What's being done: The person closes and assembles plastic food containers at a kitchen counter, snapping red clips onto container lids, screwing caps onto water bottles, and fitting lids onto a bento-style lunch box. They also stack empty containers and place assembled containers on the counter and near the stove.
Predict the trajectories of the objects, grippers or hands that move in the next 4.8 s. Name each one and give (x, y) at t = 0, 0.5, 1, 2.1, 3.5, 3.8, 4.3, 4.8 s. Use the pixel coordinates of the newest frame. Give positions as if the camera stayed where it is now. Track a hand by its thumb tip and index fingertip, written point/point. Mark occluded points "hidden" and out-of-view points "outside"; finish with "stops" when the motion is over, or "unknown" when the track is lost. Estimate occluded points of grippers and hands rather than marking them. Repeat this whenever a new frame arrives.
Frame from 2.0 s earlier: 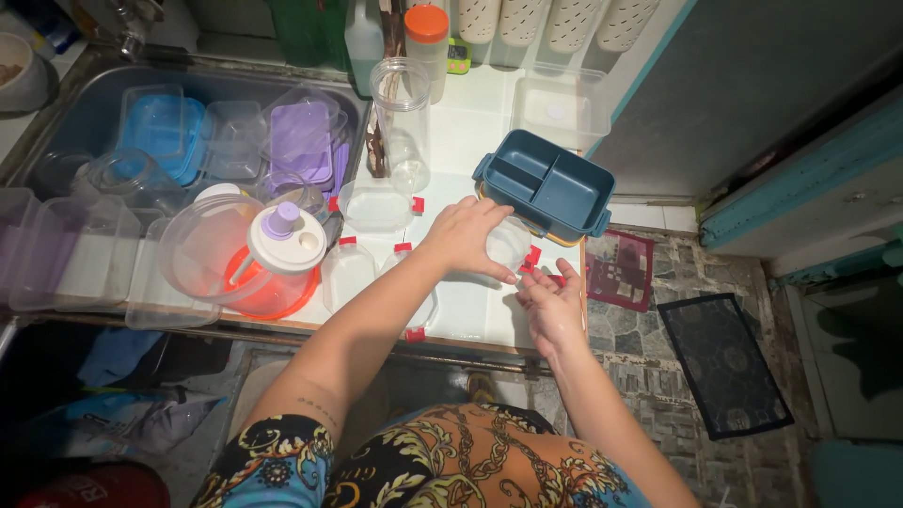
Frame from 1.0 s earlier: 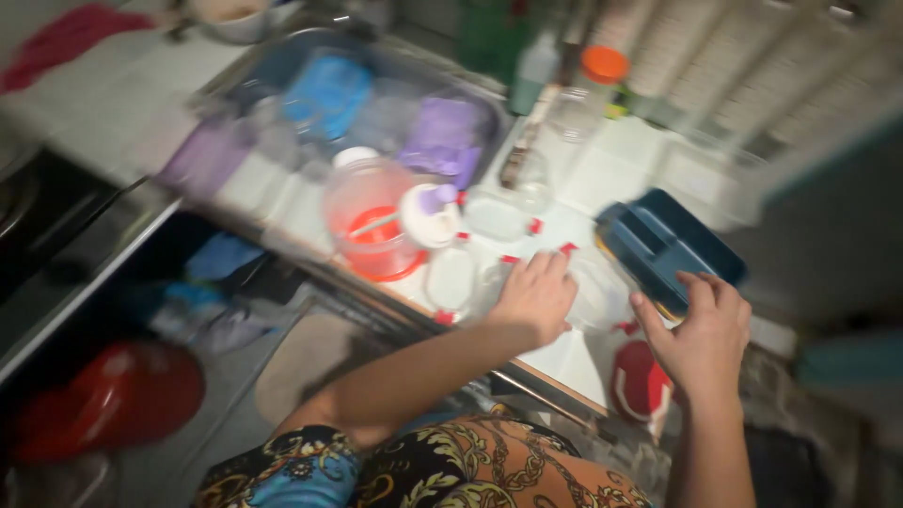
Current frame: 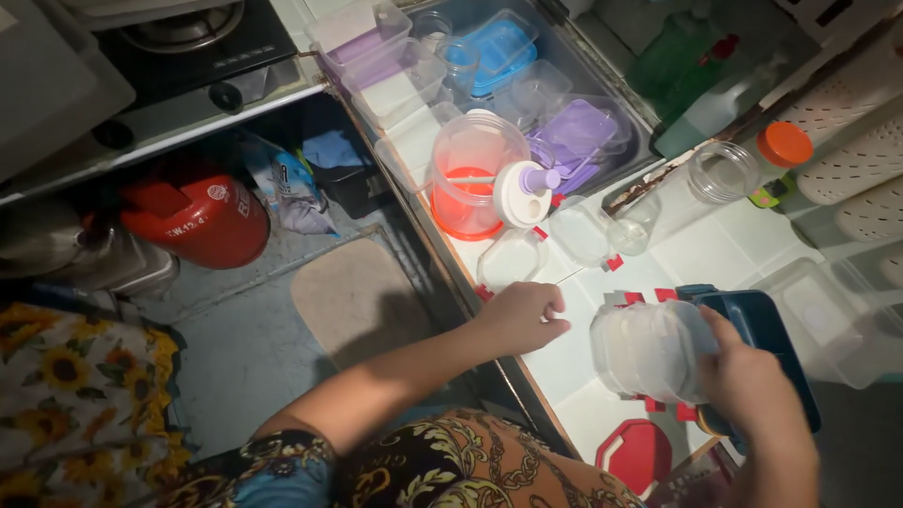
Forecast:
stack of clear tiers with red clips: (657, 349) (658, 347) (639, 347) (648, 329) (586, 256) (590, 254) (604, 267) (569, 266)
clear tier with red clips: (615, 350) (615, 350) (615, 350) (617, 357) (575, 287) (580, 286) hidden hidden
left hand: (565, 329)/(555, 311) (648, 347)/(621, 308) (635, 313)/(628, 307) (699, 360)/(706, 325) (561, 297)/(571, 227) (560, 295)/(577, 213) (570, 307)/(580, 220) (566, 275)/(501, 224)
right hand: (710, 355)/(709, 305) (698, 357)/(701, 303) (673, 347)/(672, 298) (731, 435)/(731, 400) (668, 257)/(641, 248) (644, 271)/(628, 265) (652, 290)/(709, 267) (625, 285)/(631, 235)

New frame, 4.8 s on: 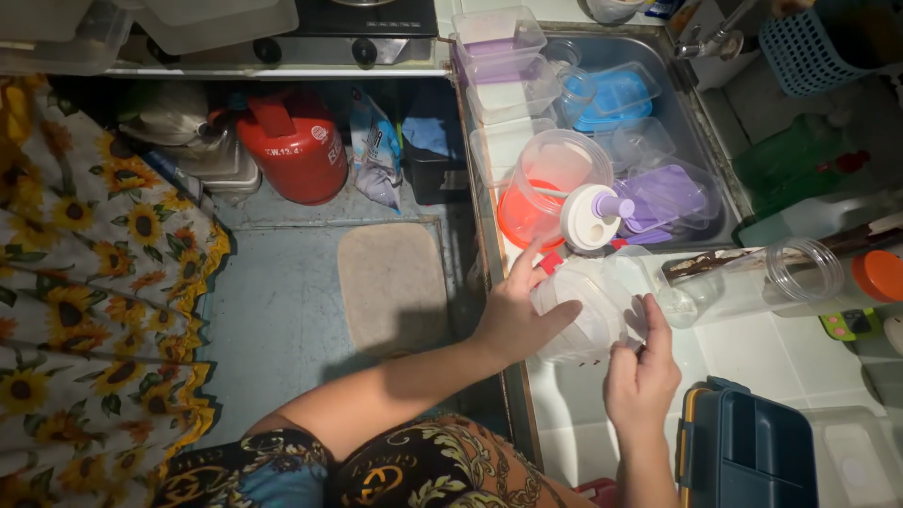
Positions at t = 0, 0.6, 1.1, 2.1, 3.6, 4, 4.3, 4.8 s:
stack of clear tiers with red clips: (581, 306) (590, 306) (581, 309) (579, 315) (595, 315) (595, 306) (558, 298) (561, 284)
clear tier with red clips: (628, 275) (628, 275) (690, 282) (602, 293) (610, 297) (610, 292) hidden hidden
red lid with white handle: (598, 492) (598, 492) (598, 492) (598, 492) outside (717, 447) (609, 298) (592, 276)
left hand: (576, 311)/(532, 242) (575, 306)/(543, 238) (570, 306)/(541, 241) (594, 287)/(565, 228) (595, 301)/(585, 265) (596, 291)/(591, 266) (585, 275)/(598, 282) (590, 291)/(595, 255)
right hand: (628, 344)/(653, 298) (657, 330)/(663, 286) (678, 320)/(680, 311) (615, 338)/(618, 331) (569, 495)/(640, 491) (667, 454)/(749, 457) (618, 377)/(624, 309) (575, 351)/(612, 307)

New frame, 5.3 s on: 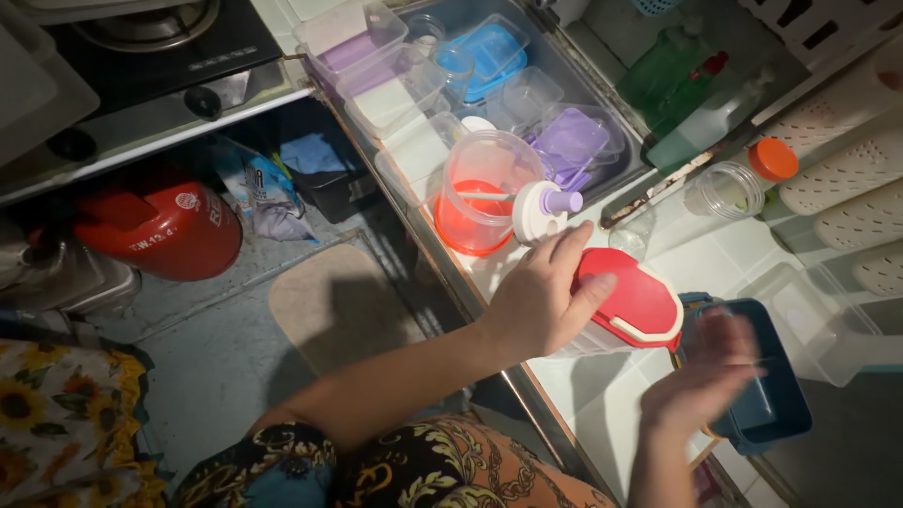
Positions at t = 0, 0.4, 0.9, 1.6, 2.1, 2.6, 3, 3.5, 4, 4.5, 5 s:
stack of clear tiers with red clips: (600, 322) (598, 321) (612, 373) (771, 252) (808, 270) stops
clear tier with red clips: hidden hidden hidden (729, 267) (764, 284) stops
clear tier with red clips: hidden hidden (577, 390) (707, 276) (744, 295) stops
clear tier with red clips: hidden hidden hidden (810, 238) (847, 256) stops
red lid with white handle: (628, 298) (620, 301) (650, 353) (854, 226) (891, 243) stops
blue divided lunch box base: (758, 374) (758, 374) (758, 374) (758, 374) (730, 370) (638, 343) (589, 345) (617, 351) (674, 370) stops
yellow and blue lunch box lid: hidden hidden hidden (697, 387) (697, 387) (697, 387) (743, 371) (763, 436) outside (669, 343) (674, 351)
left hand: (603, 285)/(582, 224) (610, 303)/(603, 245) (638, 357)/(633, 282) (593, 350)/(594, 304) (573, 355)/(574, 320) (585, 389)/(603, 325) (518, 384)/(536, 342) (554, 389)/(585, 334) (669, 413)/(684, 377) (565, 296)/(551, 259) (571, 311)/(566, 277)
right hand: (733, 369)/(716, 315) (609, 339)/(684, 313) (633, 400)/(688, 336) (825, 257)/(886, 256) (687, 359)/(726, 360) (586, 397)/(590, 384) (664, 402)/(706, 382) (717, 495)/(744, 482) outside/(792, 482) (667, 347)/(661, 348) (662, 373)/(653, 377)

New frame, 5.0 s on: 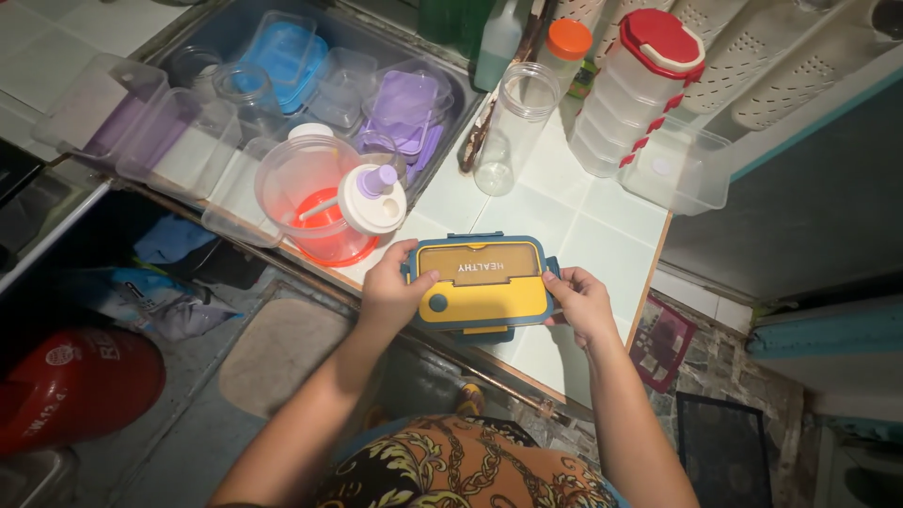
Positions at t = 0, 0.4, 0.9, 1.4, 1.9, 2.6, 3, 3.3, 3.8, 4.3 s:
blue divided lunch box base: (477, 303) (470, 294) (462, 302) (486, 303) (503, 292) (500, 294) (490, 296) (490, 297) (507, 297) (482, 285)
yellow and blue lunch box lid: (480, 282) (470, 281) (458, 292) (483, 298) (502, 286) (498, 286) (489, 288) (488, 290) (504, 293) (439, 345)
left hand: (432, 273)/(415, 244) (415, 278)/(399, 256) (414, 294)/(394, 274) (439, 315)/(425, 300) (493, 277)/(463, 246) (506, 274)/(468, 260) (505, 276)/(465, 258) (502, 276)/(464, 257) (506, 268)/(471, 254) (413, 263)/(420, 236)
right hand: (546, 273)/(546, 279) (539, 275)/(548, 267) (516, 290)/(541, 281) (549, 265)/(564, 254) (511, 284)/(525, 249) (510, 307)/(510, 267) (529, 337)/(517, 286) (521, 333)/(513, 290) (533, 319)/(557, 298) (515, 324)/(545, 263)

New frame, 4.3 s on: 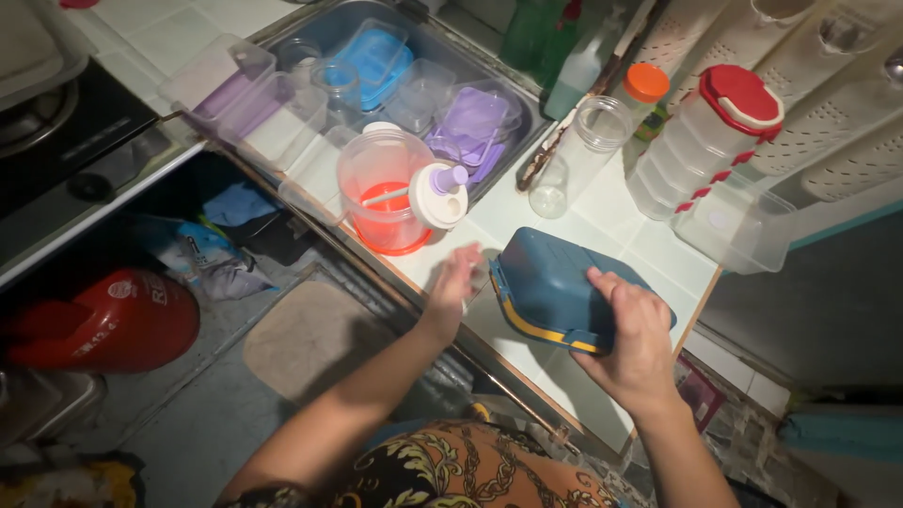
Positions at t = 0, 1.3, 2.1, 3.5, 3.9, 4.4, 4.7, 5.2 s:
blue divided lunch box base: (576, 289) (536, 305) (567, 329) (545, 317) (540, 333) (534, 329) (531, 333) (640, 229)
yellow and blue lunch box lid: (547, 330) (543, 361) (551, 274) (531, 257) (544, 262) (547, 258) (549, 255) (563, 176)
left hand: (481, 265)/(487, 242) (516, 362)/(504, 303) (519, 381)/(525, 374) (534, 319)/(523, 237) (547, 308)/(547, 255) (543, 299)/(543, 249) (541, 300)/(539, 258) (541, 326)/(509, 214)
right hand: (569, 343)/(622, 285) (546, 374)/(565, 319) (609, 343)/(620, 275) (597, 351)/(609, 301) (562, 324)/(571, 256) (561, 300)/(571, 259) (560, 301)/(569, 262) (703, 288)/(673, 249)

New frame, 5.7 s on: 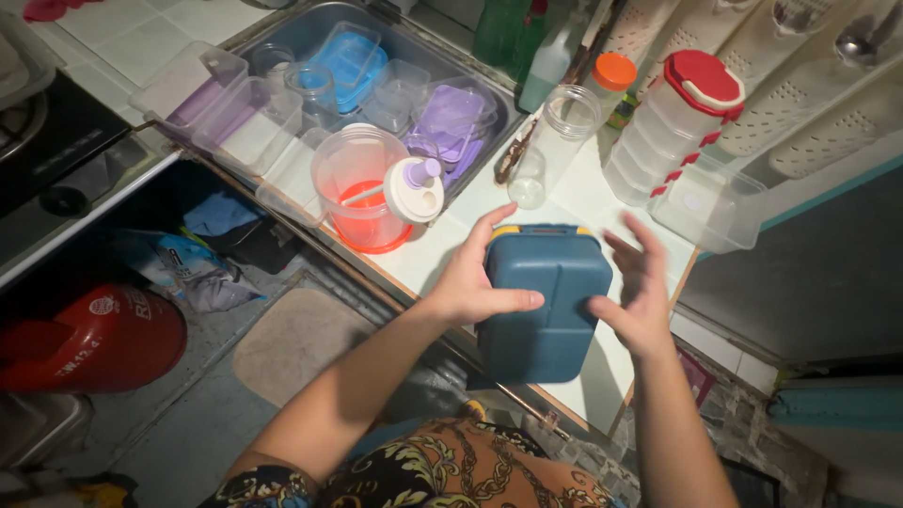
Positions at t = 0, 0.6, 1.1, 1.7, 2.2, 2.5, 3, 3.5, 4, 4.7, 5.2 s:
blue divided lunch box base: (543, 303) (531, 328) (613, 298) (626, 247) (630, 239) (632, 242) (618, 226) stops
yellow and blue lunch box lid: (542, 230) (537, 245) (615, 260) (632, 238) (637, 230) (639, 233) (625, 216) stops
clear rectangular container: (707, 205) (707, 205) (707, 205) (707, 205) (730, 227) (736, 353) (626, 379) (626, 379) (638, 354) (607, 357) (613, 347)
clear rectangular lid with round sticker: (696, 203) (696, 203) (696, 203) (696, 203) (696, 203) (696, 203) (696, 203) (725, 231) (741, 318) (612, 355) (615, 340)
left hand: (533, 301)/(511, 205) (534, 306)/(528, 243) (578, 321)/(608, 286) (574, 294)/(608, 285) (558, 283)/(578, 274) (552, 278)/(576, 267) (564, 314)/(593, 301) (524, 333)/(549, 322) (595, 345)/(591, 317) (544, 326)/(549, 328) (567, 323)/(567, 286)
right hand: (595, 308)/(629, 230) (551, 294)/(553, 247) (702, 274)/(645, 246) (638, 273)/(624, 280) (771, 263)/(777, 266) (730, 387)/(732, 389) (729, 269)/(726, 285) (755, 245)/(758, 246) (764, 382)/(762, 356) (587, 420)/(600, 389) (636, 372)/(660, 355)

